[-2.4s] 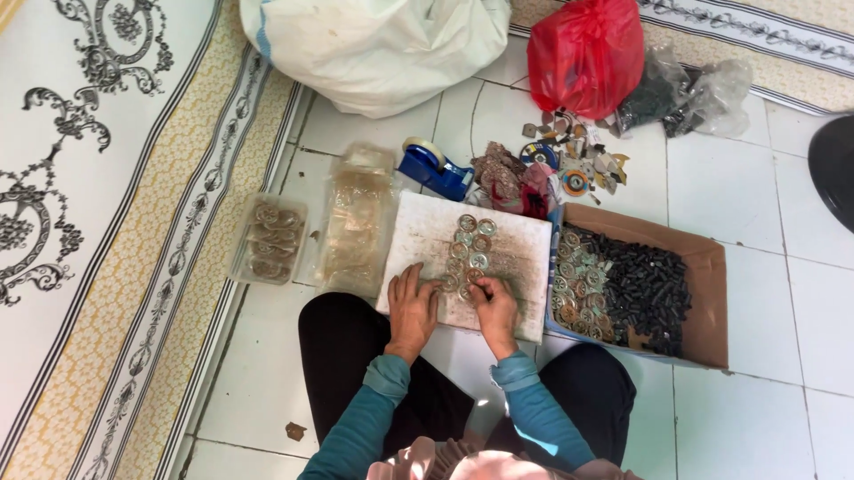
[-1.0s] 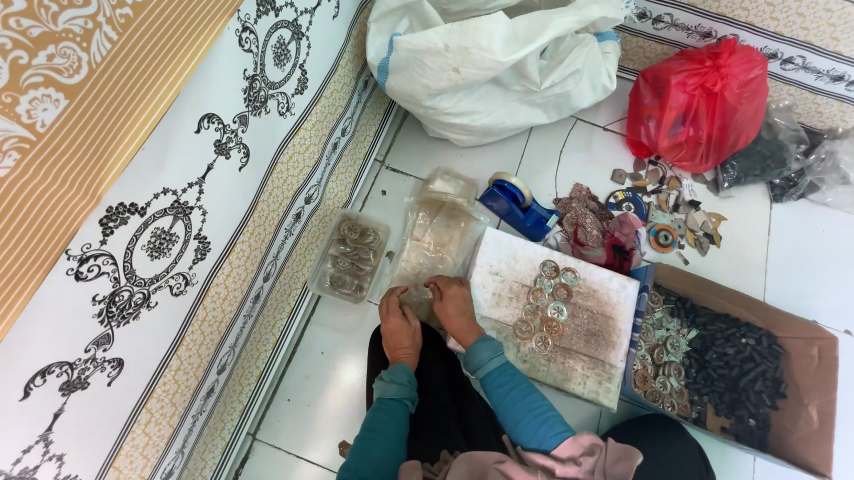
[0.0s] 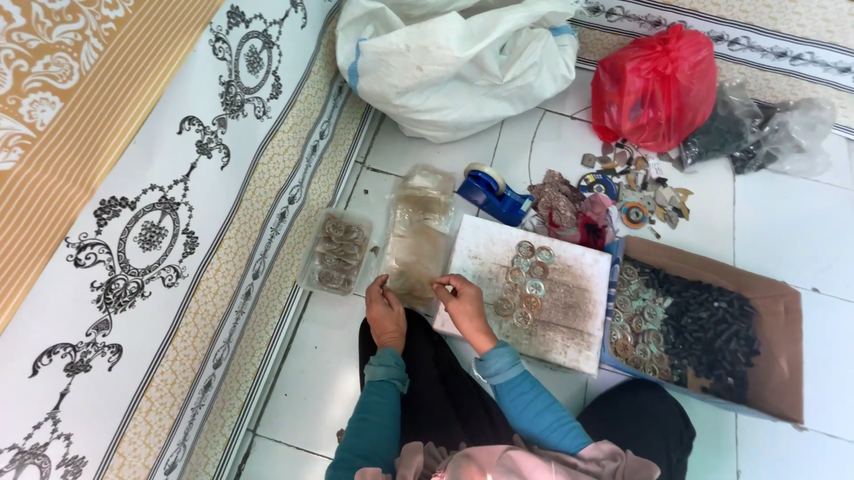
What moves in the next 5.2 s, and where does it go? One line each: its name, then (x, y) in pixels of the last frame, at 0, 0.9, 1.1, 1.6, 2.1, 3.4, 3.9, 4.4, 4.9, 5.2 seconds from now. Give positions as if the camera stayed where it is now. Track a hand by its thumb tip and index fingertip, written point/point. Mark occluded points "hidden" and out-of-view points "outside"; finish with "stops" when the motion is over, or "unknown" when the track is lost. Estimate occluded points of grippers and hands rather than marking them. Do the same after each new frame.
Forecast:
clear plastic bag: (415, 256) (485, 368) (495, 379) (523, 384) (526, 378) (537, 378) (532, 328) (530, 329) (508, 305) (528, 311)
round metal ring piece: (535, 288) (535, 288) (535, 288) (535, 288) (535, 288) (535, 288) (529, 281) (533, 276) (543, 263) (543, 263)
left hand: (383, 290)/(385, 275) (478, 383)/(480, 364) (484, 388)/(498, 369) (490, 399)/(514, 399) (487, 394)/(510, 362) (498, 388)/(514, 352) (496, 339)/(507, 305) (496, 332)/(509, 303) (484, 313)/(493, 284) (498, 320)/(508, 288)
right hand: (437, 287)/(435, 284) (495, 399)/(495, 391) (512, 390)/(510, 385) (515, 316)/(532, 286) (513, 319)/(526, 295) (577, 375)/(575, 361) (530, 287)/(544, 275) (529, 281)/(543, 268) (539, 269)/(551, 252) (540, 269)/(551, 250)

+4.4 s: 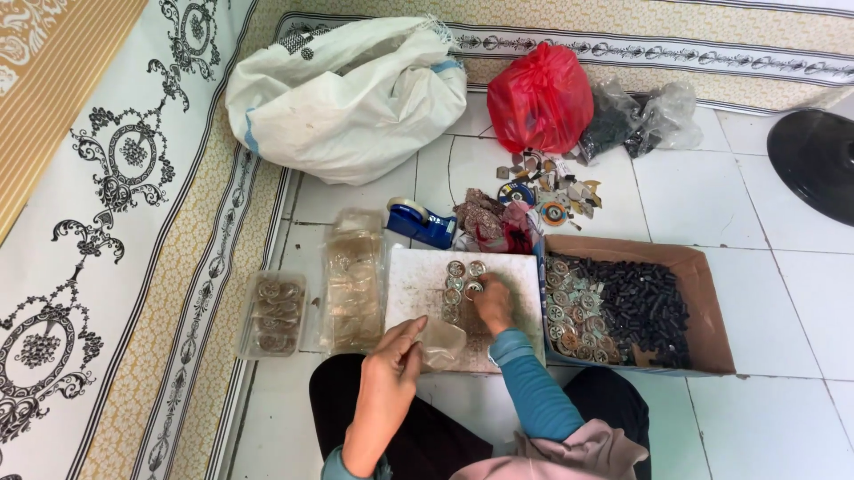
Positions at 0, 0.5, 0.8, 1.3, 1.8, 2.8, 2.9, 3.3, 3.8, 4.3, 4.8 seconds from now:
clear plastic bag: (442, 343) (425, 325) (434, 328) (426, 324) (424, 323) (410, 320) (408, 321) (432, 333) (421, 336) (404, 340) (425, 331)
round metal ring piece: (474, 289) (479, 275) (479, 274) (476, 283) (427, 318) hidden hidden hidden hidden hidden hidden
round metal ring piece: (474, 285) (478, 275) (478, 273) (472, 284) (418, 325) hidden hidden hidden hidden hidden hidden
round metal ring piece: (476, 269) (478, 273) (477, 272) (468, 283) (417, 326) hidden hidden hidden hidden hidden hidden
round metal ring piece: (450, 311) (450, 311) (450, 311) (450, 311) (450, 311) (450, 311) (443, 315) (437, 325) (419, 354) hidden hidden
left hand: (417, 353)/(424, 323) (408, 338)/(411, 308) (413, 342)/(417, 309) (409, 337)/(411, 302) (410, 343)/(414, 307) (392, 329)/(395, 297) (390, 329)/(391, 298) (411, 350)/(414, 311) (400, 346)/(406, 311) (382, 345)/(387, 309) (405, 350)/(411, 308)
right hand: (470, 295)/(481, 279) (476, 282)/(484, 262) (477, 281)/(484, 261) (480, 291)/(480, 276) (435, 327)/(428, 306) (443, 326)/(458, 304) (439, 323)/(456, 307) (457, 328)/(459, 310) (453, 330)/(465, 322) (406, 315)/(407, 306) (459, 303)/(461, 286)

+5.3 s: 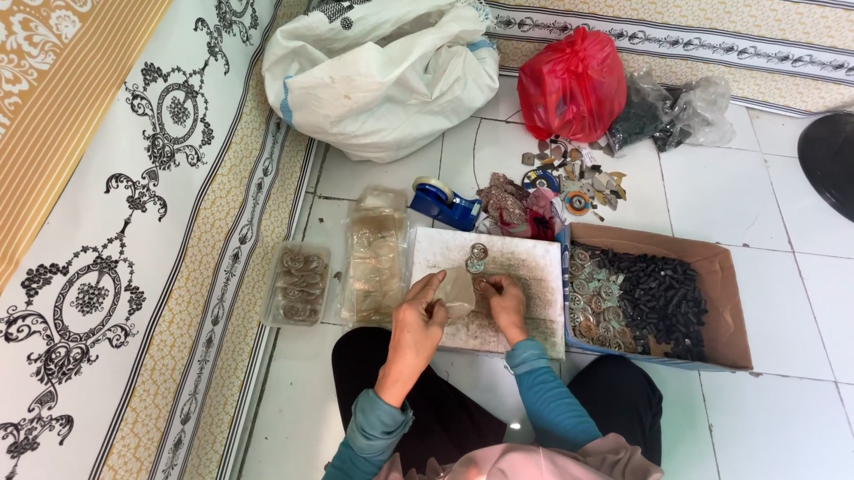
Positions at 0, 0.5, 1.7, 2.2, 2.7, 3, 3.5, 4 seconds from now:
clear plastic bag: (455, 293) (459, 297) (460, 280) (465, 284) (492, 292) (478, 296) (491, 293) (484, 287)
round metal ring piece: (487, 287) (503, 272) hidden hidden hidden hidden hidden hidden
round metal ring piece: (475, 265) (475, 265) (479, 263) (484, 271) (486, 275) (487, 280) hidden hidden
left hand: (436, 303)/(441, 269) (442, 300)/(446, 269) (441, 295)/(447, 260) (448, 298)/(453, 263) (468, 309)/(476, 270) (461, 311)/(467, 275) (468, 314)/(480, 274) (468, 300)/(475, 267)
right hand: (480, 283)/(487, 282) (512, 274)/(513, 272) (475, 269)/(482, 245) (476, 275)/(486, 264) (520, 287)/(511, 296) (499, 287)/(500, 278) (500, 263)/(492, 257) (490, 262)/(495, 260)

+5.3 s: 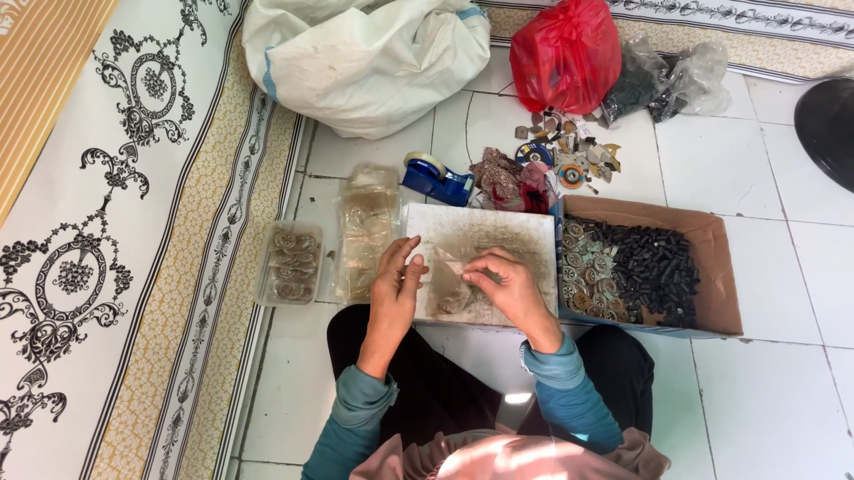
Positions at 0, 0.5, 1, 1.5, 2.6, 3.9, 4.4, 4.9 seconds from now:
clear plastic bag: (450, 281) (463, 242) (465, 296) (465, 298) (460, 294) (473, 288) (480, 298) (475, 299)
left hand: (416, 259)/(417, 238) (415, 293)/(412, 273) (400, 317)/(399, 300) (383, 311)/(388, 298) (379, 310)/(390, 300) (387, 312)/(397, 306) stops
right hand: (463, 277)/(463, 273) (481, 219)/(478, 189) (482, 371)/(471, 356) (459, 293)/(471, 272) (467, 268)/(470, 249) (460, 292)/(451, 271) (465, 276)/(459, 257) (463, 310)/(464, 278)

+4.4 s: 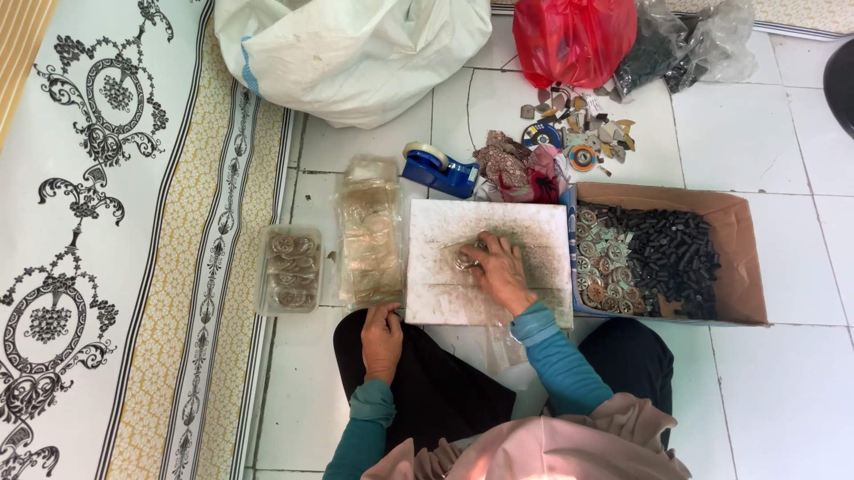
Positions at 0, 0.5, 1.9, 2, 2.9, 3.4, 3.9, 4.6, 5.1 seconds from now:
clear plastic bag: (486, 293) (481, 296) (502, 217) (489, 253) (482, 255) (489, 253) (475, 283) (472, 274) (471, 274)
left hand: (390, 312)/(400, 306) (390, 311)/(401, 305) (468, 211)/(491, 192) (463, 259)/(483, 243) (464, 257)/(467, 268) (470, 269)/(477, 271) (457, 311)/(462, 310) (494, 324)/(490, 288) (493, 332)/(498, 297)
right hand: (470, 270)/(463, 251) (469, 308)/(469, 274) (525, 210)/(514, 206) (511, 257)/(503, 254) (506, 259)/(502, 261) (523, 264)/(516, 268) (504, 306)/(500, 304) (497, 297)/(500, 292) (493, 275)/(498, 275)

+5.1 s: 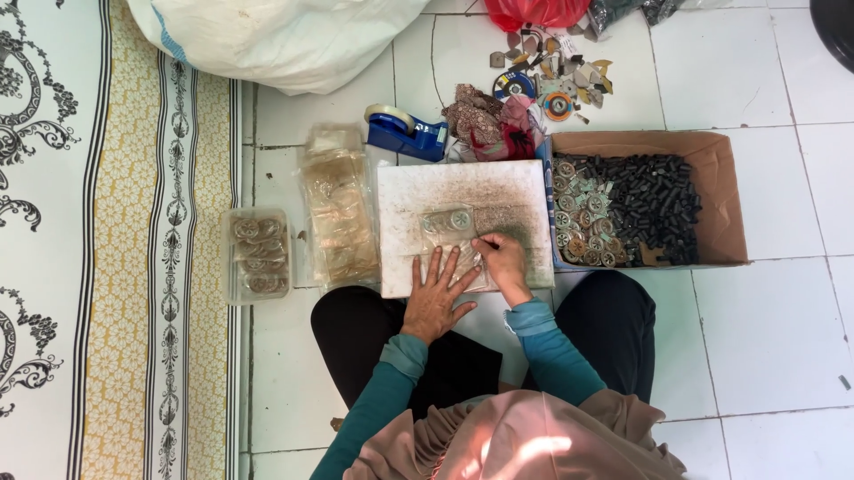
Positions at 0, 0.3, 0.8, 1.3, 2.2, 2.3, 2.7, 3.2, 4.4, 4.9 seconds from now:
left hand: (477, 304)/(479, 267) (477, 303)/(472, 262) (475, 302)/(466, 259) (469, 306)/(465, 260) (444, 301)/(443, 255) (446, 302)/(444, 255) (455, 307)/(456, 261) (451, 303)/(459, 267) (451, 297)/(446, 285) (447, 288)/(444, 281)
right hand: (472, 243)/(478, 243) (469, 242)/(477, 245) (470, 248)/(479, 239) (453, 282)/(467, 247) (452, 286)/(468, 249) (452, 287)/(468, 249) (456, 297)/(468, 260) (455, 302)/(465, 264) (455, 302)/(464, 272) (468, 289)/(470, 277)

